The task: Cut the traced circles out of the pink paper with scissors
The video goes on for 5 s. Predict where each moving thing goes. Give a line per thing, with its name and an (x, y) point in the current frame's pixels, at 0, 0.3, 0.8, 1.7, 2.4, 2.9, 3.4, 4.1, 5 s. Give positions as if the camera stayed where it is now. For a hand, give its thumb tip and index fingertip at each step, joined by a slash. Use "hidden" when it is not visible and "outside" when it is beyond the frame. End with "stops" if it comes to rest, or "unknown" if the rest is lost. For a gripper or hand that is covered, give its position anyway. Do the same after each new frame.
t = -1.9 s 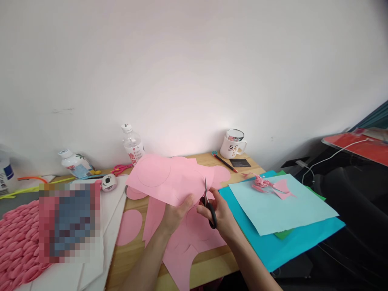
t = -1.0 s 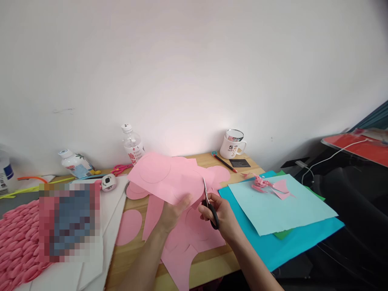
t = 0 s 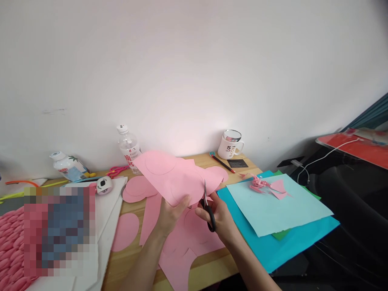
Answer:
black-handled scissors: (207, 208) (207, 208) (207, 209) (199, 211) stops
pink paper sheet with traced circles: (174, 177) (174, 176) (176, 174) (179, 180) (178, 179) (178, 178) (180, 177) (184, 179) (186, 180)
left hand: (192, 198)/(188, 192) (190, 197)/(187, 198) (188, 193)/(185, 200) (194, 196)/(195, 197) (194, 197)/(195, 202) (191, 196)/(191, 199) (186, 193)/(185, 198) (193, 196)/(191, 204) (189, 194)/(186, 205)
right hand: (193, 208)/(197, 196) (194, 208)/(201, 205) (192, 208)/(199, 207) (184, 213)/(192, 203) (184, 213)/(191, 205) (185, 212)/(193, 208) (184, 213)/(192, 209) (186, 214)/(190, 199) (185, 215)/(192, 211)

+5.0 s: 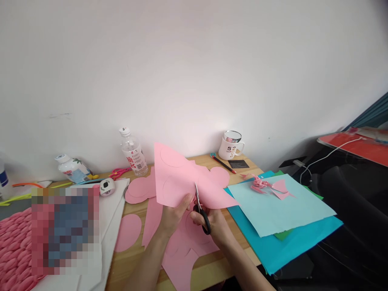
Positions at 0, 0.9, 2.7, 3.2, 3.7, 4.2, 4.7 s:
pink paper sheet with traced circles: (188, 180) (196, 183) (201, 187) (202, 186) (201, 187) (201, 186) (206, 184)
left hand: (191, 194)/(188, 205) (186, 193)/(181, 205) (186, 193)/(185, 197) (183, 192)/(179, 183) (184, 192)/(182, 190) (181, 190)/(180, 188) (182, 190)/(177, 179)

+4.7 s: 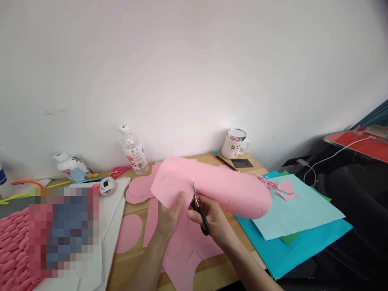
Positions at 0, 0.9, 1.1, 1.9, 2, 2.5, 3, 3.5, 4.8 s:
pink paper sheet with traced circles: (209, 184) (213, 185) (213, 184) (221, 180) (221, 180) (220, 178) (220, 179) (219, 178) (216, 179)
left hand: (184, 191)/(179, 179) (182, 190)/(180, 184) (183, 190)/(180, 188) (187, 193)/(183, 191) (187, 193)/(183, 191) (187, 194)/(183, 193) (186, 192)/(180, 195) stops
right hand: (185, 215)/(194, 212) (185, 214)/(194, 214) (184, 215)/(191, 211) (187, 211)/(194, 209) (187, 212)/(195, 210) (185, 211)/(192, 209) (188, 210)/(194, 212) (186, 205)/(187, 210) (186, 205)/(188, 209)

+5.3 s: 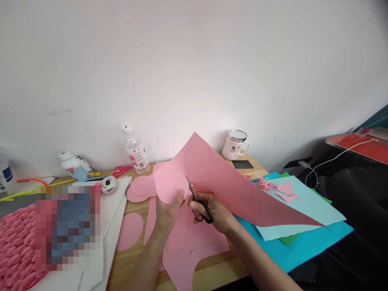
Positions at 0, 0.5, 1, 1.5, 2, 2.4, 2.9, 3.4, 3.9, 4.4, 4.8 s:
black-handled scissors: (198, 200) (196, 201) (198, 195) (206, 208) (200, 200) (203, 201) (208, 199) (207, 197) (204, 193) (202, 197) (201, 196)
pink paper sheet with traced circles: (216, 179) (213, 178) (207, 166) (196, 172) (192, 169) (197, 170) (200, 170) (198, 169) (198, 167) (197, 171) (197, 173)
left hand: (184, 192)/(179, 193) (183, 188)/(179, 200) (182, 189)/(177, 198) (188, 201)/(179, 216) (184, 196)/(174, 202) (187, 196)/(180, 193) (194, 197)/(185, 187) (192, 195)/(184, 186) (183, 188)/(178, 199) (184, 190)/(177, 188) (181, 188)/(176, 190)
right hand: (187, 206)/(195, 211) (186, 204)/(188, 209) (189, 204)/(186, 206) (197, 226)/(193, 218) (188, 214)/(193, 211) (193, 215)/(196, 210) (199, 218)/(201, 208) (196, 214)/(199, 206) (190, 206)/(198, 206) (189, 217)/(200, 204) (188, 215)/(198, 206)

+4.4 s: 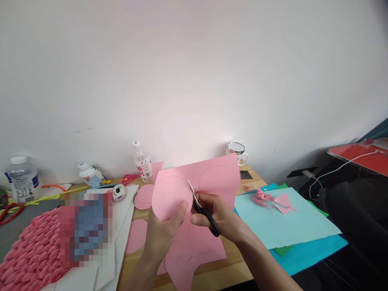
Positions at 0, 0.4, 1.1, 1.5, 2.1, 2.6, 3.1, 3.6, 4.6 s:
black-handled scissors: (201, 209) (199, 208) (198, 207) (198, 204) (201, 204) (205, 192) (204, 197) (209, 203) (200, 211)
pink paper sheet with traced circles: (197, 185) (197, 187) (196, 186) (195, 187) (193, 187) (195, 172) (192, 194) (192, 205) (185, 208)
left hand: (186, 202)/(180, 199) (184, 201)/(180, 201) (181, 198)/(175, 217) (182, 198)/(178, 201) (181, 195)/(177, 200) (184, 185)/(180, 194) (188, 189)/(182, 200) (193, 198)/(186, 206) (190, 200)/(190, 210)
right hand: (189, 225)/(199, 215) (188, 224)/(198, 216) (187, 215)/(194, 218) (188, 218)/(196, 212) (189, 213)/(197, 214) (199, 202)/(200, 208) (196, 203)/(199, 207) (201, 209)/(202, 212) (189, 216)/(195, 221)

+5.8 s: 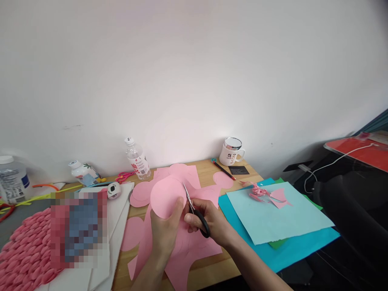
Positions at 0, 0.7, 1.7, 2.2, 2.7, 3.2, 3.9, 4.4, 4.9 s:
black-handled scissors: (193, 210) (190, 214) (191, 210) (190, 213) stops
pink paper sheet with traced circles: (177, 207) (173, 207) (172, 206) (171, 208) (170, 209) (168, 207) stops
right hand: (181, 219)/(189, 220) (177, 219)/(185, 223) (178, 218)/(188, 219) (177, 221)/(186, 222) (175, 223)/(185, 220) (175, 221)/(186, 221) (174, 220)/(183, 217) stops

